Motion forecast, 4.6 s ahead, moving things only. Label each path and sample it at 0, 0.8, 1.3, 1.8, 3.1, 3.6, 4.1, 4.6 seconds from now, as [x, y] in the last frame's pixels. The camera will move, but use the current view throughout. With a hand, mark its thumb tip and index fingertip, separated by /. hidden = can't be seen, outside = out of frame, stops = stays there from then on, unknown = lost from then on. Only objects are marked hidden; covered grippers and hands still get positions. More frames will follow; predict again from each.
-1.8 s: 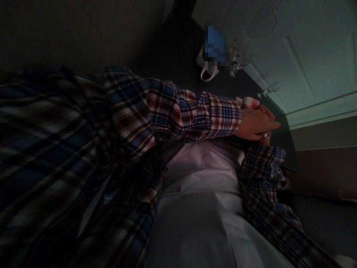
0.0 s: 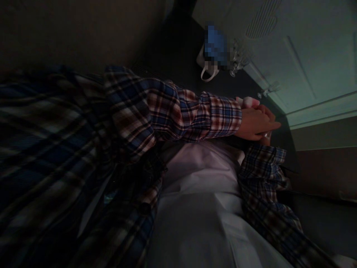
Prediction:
right hand: [263, 139]/[273, 128] [261, 137]/[273, 125] [263, 140]/[274, 130] [261, 136]/[265, 123] [261, 139]/[267, 128] [267, 138]/[272, 129] [264, 137]/[269, 130] [263, 137]/[266, 130]

